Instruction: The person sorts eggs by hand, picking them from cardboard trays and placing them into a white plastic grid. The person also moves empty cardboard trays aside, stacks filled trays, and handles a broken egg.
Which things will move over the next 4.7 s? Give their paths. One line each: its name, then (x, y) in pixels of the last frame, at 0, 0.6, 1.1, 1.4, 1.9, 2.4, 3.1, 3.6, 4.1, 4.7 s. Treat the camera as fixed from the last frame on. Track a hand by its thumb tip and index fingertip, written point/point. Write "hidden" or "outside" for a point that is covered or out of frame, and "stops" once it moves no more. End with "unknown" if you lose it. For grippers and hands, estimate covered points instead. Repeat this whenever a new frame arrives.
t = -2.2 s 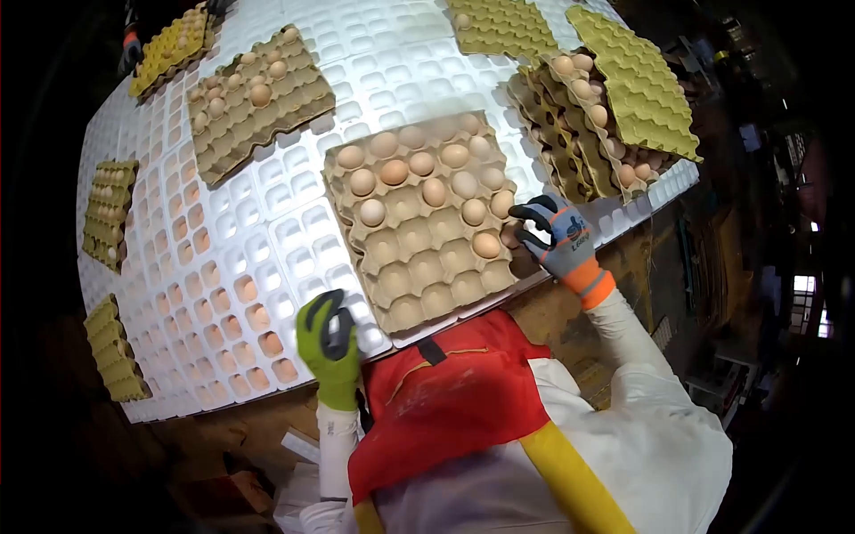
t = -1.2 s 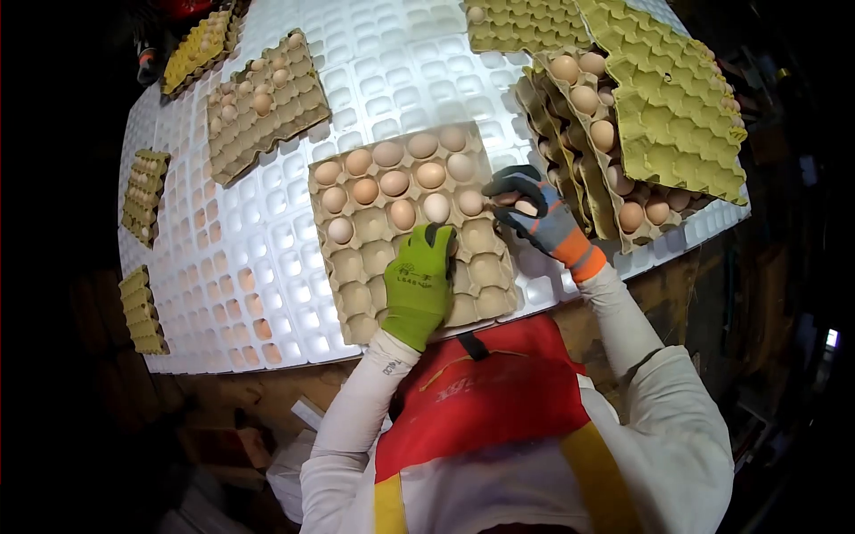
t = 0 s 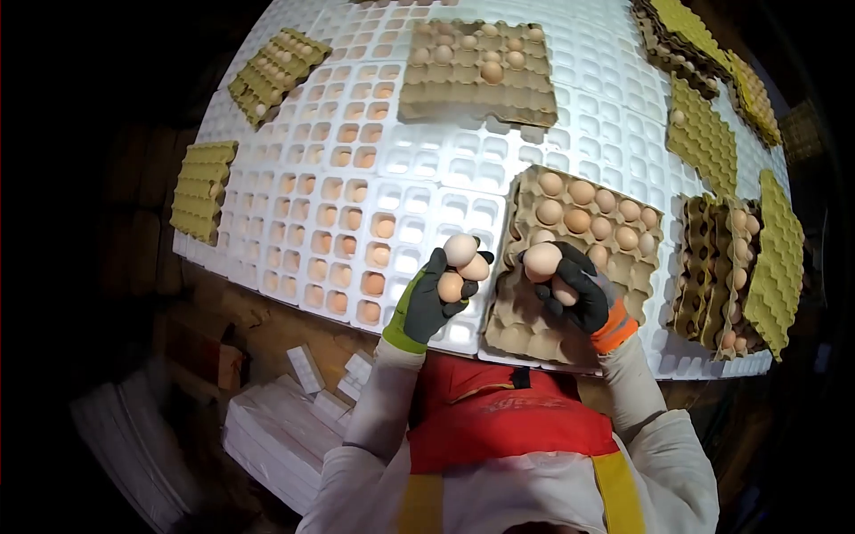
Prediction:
handful of brown eggs: (550, 271) (414, 195) (418, 202) (418, 202) hidden hidden hidden hidden hidden hidden
handful of brown eggs: (461, 267) (385, 225) (377, 222) (388, 221) hidden hidden hidden hidden hidden hidden
handful of brown eggs: (597, 256) (597, 256) (597, 256) (597, 256) (603, 268) (635, 241) (598, 220) (601, 261) (523, 259) (429, 296)
handful of brown eggs: (543, 241) (543, 241) (543, 241) (543, 241) (547, 241) (552, 215) (536, 176) (552, 186) (417, 260) (378, 298)
left hand: (436, 248)/(466, 246) (398, 233)/(393, 208) (413, 260)/(418, 238) (443, 244)/(448, 225) (552, 253)/(554, 222) (554, 229)/(562, 197) (546, 184)/(545, 174) (549, 200)/(552, 176) (420, 271)/(426, 251) (394, 313)/(392, 293)
right hand: (539, 283)/(534, 250) (411, 195)/(408, 175) (428, 229)/(425, 217) (484, 235)/(487, 210) (608, 280)/(625, 258) (628, 242)/(632, 228) (593, 230)/(601, 210) (609, 276)/(596, 239) (527, 271)/(518, 250) (427, 305)/(423, 291)

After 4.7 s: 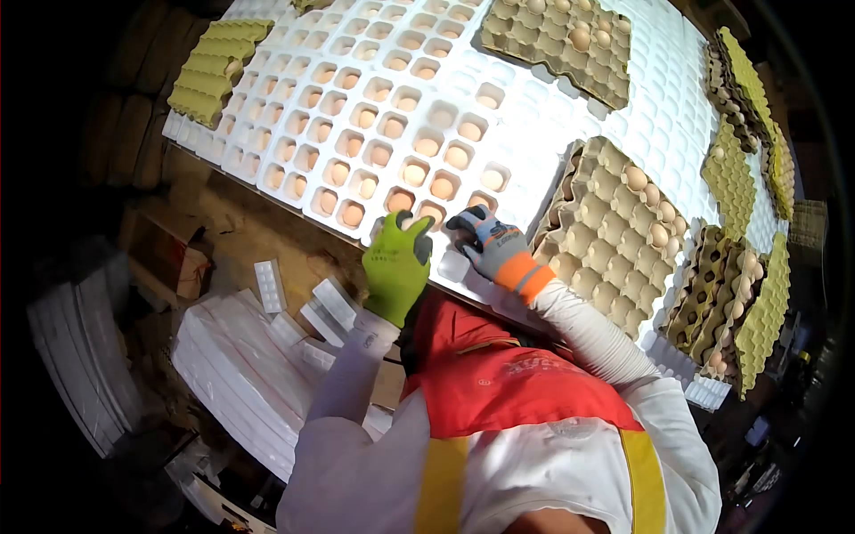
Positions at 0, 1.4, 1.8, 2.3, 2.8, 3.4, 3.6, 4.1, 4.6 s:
handful of brown eggs: hidden (663, 246) (695, 249) (692, 256) (683, 260) (692, 158) (663, 121) (658, 135) (664, 141)
handful of brown eggs: hidden (649, 178) (661, 197) (673, 217) (671, 214) (667, 103) (655, 106) (647, 131) (648, 126)
left hand: (426, 240)/(430, 217) (660, 196)/(667, 174) (653, 209)/(661, 197) (679, 219)/(683, 206) (679, 219)/(681, 207) (677, 103)/(672, 103) (666, 107)/(662, 96) (657, 139)/(665, 128) (660, 135)/(666, 125)
right hand: (461, 241)/(460, 224) (674, 270)/(692, 249) (702, 260)/(712, 239) (713, 258)/(709, 243) (714, 265)/(703, 245) (717, 159)/(706, 155) (680, 125)/(686, 125) (675, 146)/(675, 137) (689, 268)/(695, 256)

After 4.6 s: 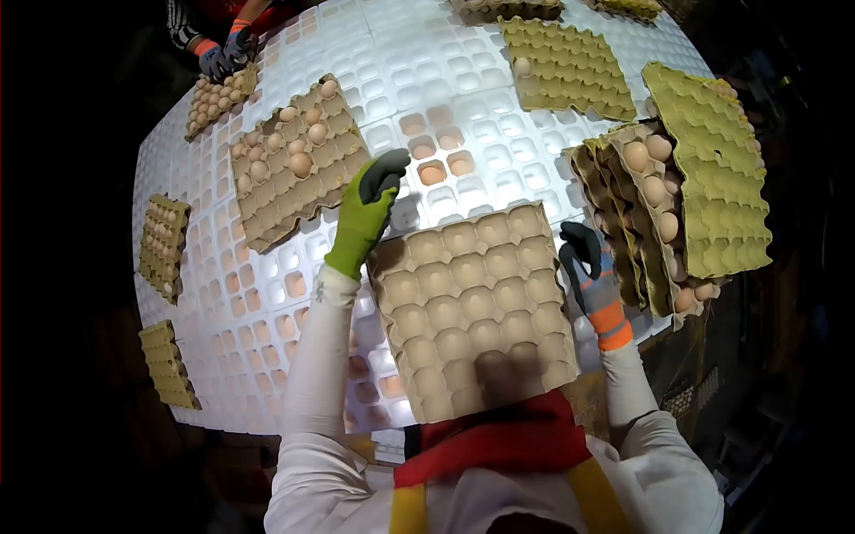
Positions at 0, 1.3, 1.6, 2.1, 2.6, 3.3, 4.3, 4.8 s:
handful of brown eggs: hidden (528, 360) (528, 360) (485, 379) (466, 382) (460, 377) (363, 325) (379, 358)
handful of brown eggs: hidden (417, 392) (417, 392) (417, 396) (407, 358) hidden (350, 374) (357, 417)
left hand: (396, 189)/(399, 163) (340, 348)/(335, 325) (391, 398)/(377, 381) (419, 408)/(413, 389) (410, 378)/(407, 359) (406, 349)/(398, 325) (360, 376)/(344, 358) (365, 426)/(355, 410)
right hand: (563, 251)/(563, 228) (776, 199)/(782, 178) (563, 383)/(558, 369) (481, 403)/(472, 375) (459, 403)/(456, 374) (453, 404)/(435, 372) (344, 344)/(340, 328) (387, 430)/(373, 425)

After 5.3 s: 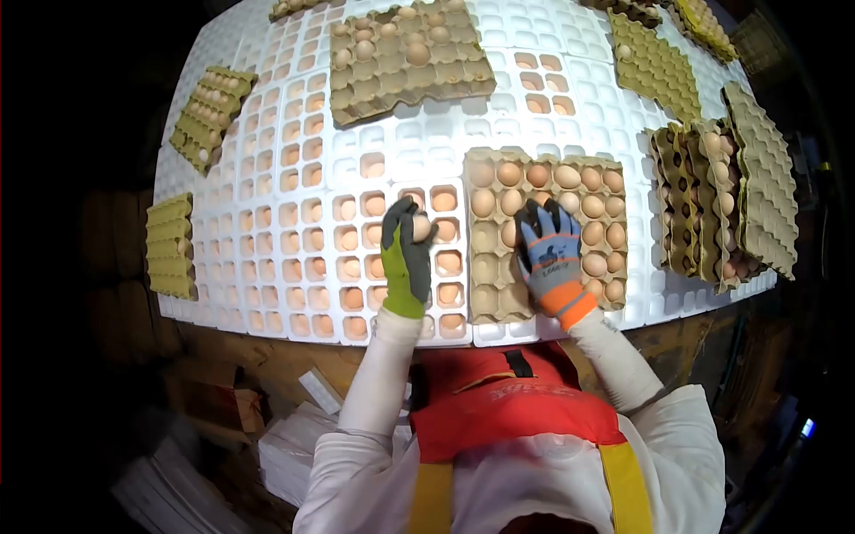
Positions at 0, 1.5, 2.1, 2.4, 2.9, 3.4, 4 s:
handful of brown eggs: (540, 203) (535, 177) (535, 188) (410, 150) (432, 126) (440, 132) (440, 132)
handful of brown eggs: hidden (479, 170) (442, 181) (321, 176) (335, 150) (437, 152) hidden
left hand: (423, 222)/(410, 201) (494, 174)/(495, 146) (442, 194)/(449, 170) (326, 183)/(313, 168) (342, 150)/(338, 133) (443, 157)/(432, 135) (455, 189)/(452, 168)
right hand: (521, 247)/(520, 216) (540, 174)/(541, 164) (535, 195)/(519, 178) (409, 155)/(416, 134) (412, 114)/(419, 96) (488, 106)/(491, 86) (630, 245)/(637, 236)

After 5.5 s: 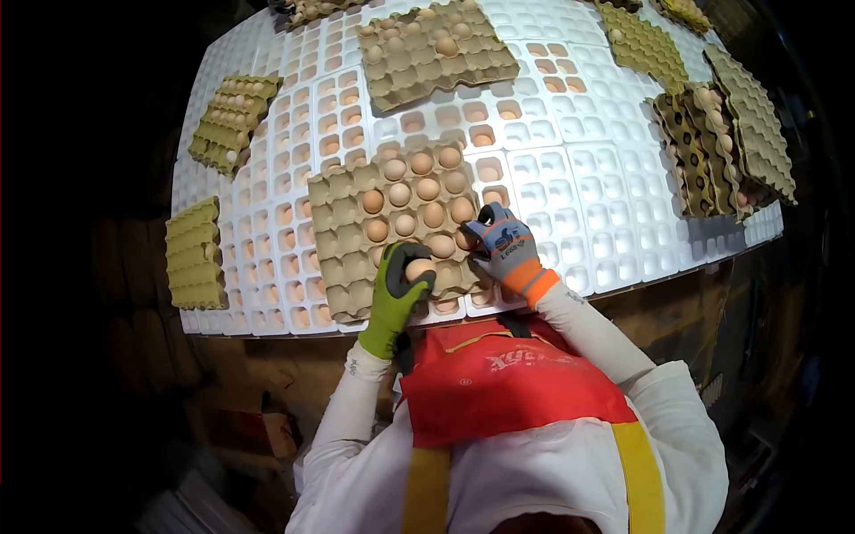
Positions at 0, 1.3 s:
handful of brown eggs: (466, 240) (553, 253)
handful of brown eggs: (419, 271) (432, 191)
left hand: (435, 276)/(426, 249) (435, 221)/(430, 200)
right hand: (476, 257)/(473, 227) (574, 241)/(549, 233)

